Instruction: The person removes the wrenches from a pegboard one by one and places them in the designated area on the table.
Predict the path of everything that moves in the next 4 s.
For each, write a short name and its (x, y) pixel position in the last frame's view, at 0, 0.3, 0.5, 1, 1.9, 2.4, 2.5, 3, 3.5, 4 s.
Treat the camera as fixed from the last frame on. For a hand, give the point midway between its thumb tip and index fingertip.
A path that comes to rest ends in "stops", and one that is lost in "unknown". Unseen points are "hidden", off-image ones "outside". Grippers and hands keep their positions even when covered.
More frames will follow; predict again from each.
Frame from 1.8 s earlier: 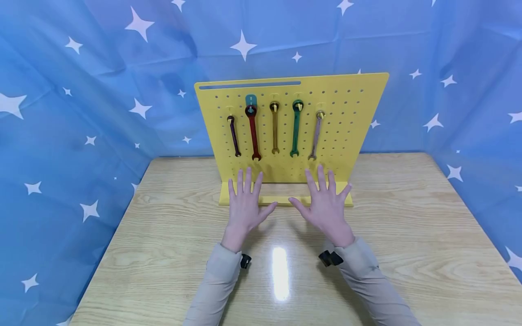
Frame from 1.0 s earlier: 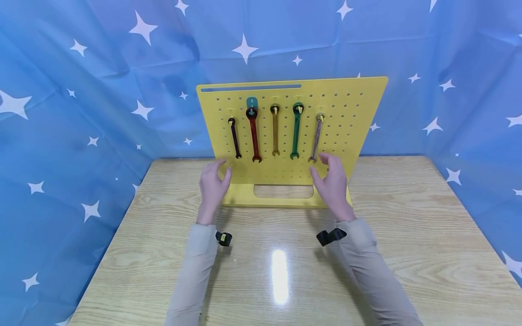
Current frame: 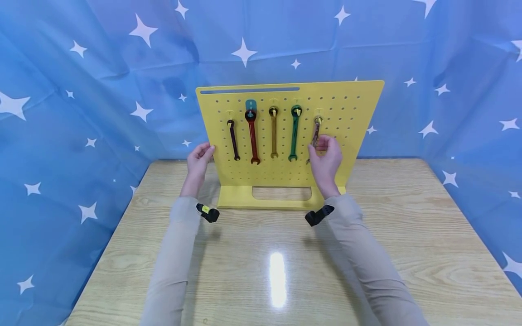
silver wrench: (315, 140) (315, 140) (314, 140) (313, 141) (314, 140) (315, 140) (316, 141) (317, 145) (315, 147) (317, 153)
right hand: (321, 140) (320, 139) (320, 139) (320, 139) (321, 140) (322, 142) (322, 142) (324, 146) (320, 150) (321, 157)

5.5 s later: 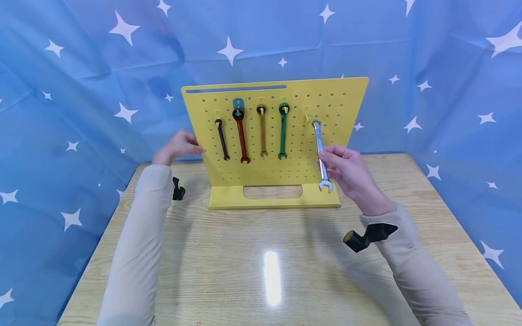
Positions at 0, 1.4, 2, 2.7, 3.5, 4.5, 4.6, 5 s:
silver wrench: (321, 156) (356, 217) (360, 232) (358, 235) stops
right hand: (324, 154) (360, 216) (364, 232) (365, 235) (366, 238) (367, 227) (366, 219) (354, 196)

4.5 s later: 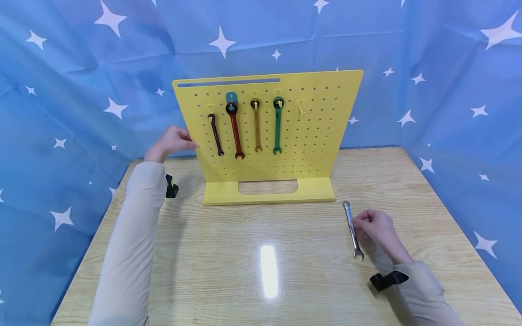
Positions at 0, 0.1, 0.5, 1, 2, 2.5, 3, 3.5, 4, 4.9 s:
right hand: (361, 222) (360, 214) (349, 191) (325, 171) (284, 138) (282, 133) (282, 134) (284, 138) (285, 141) (281, 144)

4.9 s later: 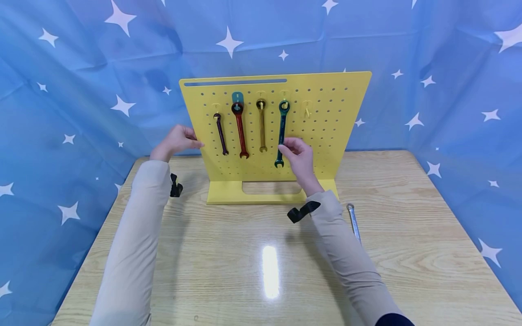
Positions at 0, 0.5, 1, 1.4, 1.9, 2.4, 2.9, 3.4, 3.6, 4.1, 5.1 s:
green wrench: (281, 135) (285, 139) (288, 141) (288, 139) (293, 137) (311, 156) (334, 173) (360, 196) (367, 203) (381, 223) (375, 234)
right hand: (286, 144) (290, 149) (293, 149) (294, 144) (300, 144) (318, 162) (342, 181) (366, 202) (373, 209) (387, 226) (381, 238)

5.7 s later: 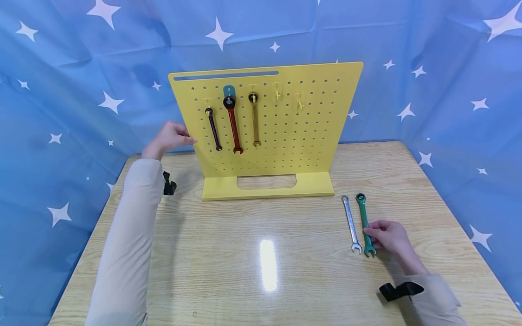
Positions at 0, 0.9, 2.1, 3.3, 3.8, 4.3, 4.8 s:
right hand: (374, 231) (375, 231) (342, 189) (292, 158) (271, 143) (265, 132) (259, 127)

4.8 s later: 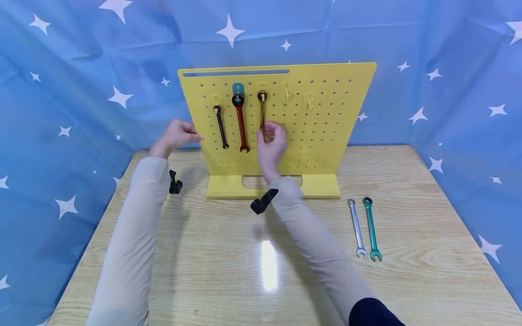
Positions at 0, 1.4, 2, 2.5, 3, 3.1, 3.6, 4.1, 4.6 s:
gold wrench: (263, 120) (263, 124) (261, 128) (262, 133) (265, 132) (265, 131) (267, 133) (284, 147) (307, 165)
right hand: (267, 127) (268, 132) (266, 135) (266, 143) (268, 138) (269, 136) (272, 138) (290, 151) (312, 168)

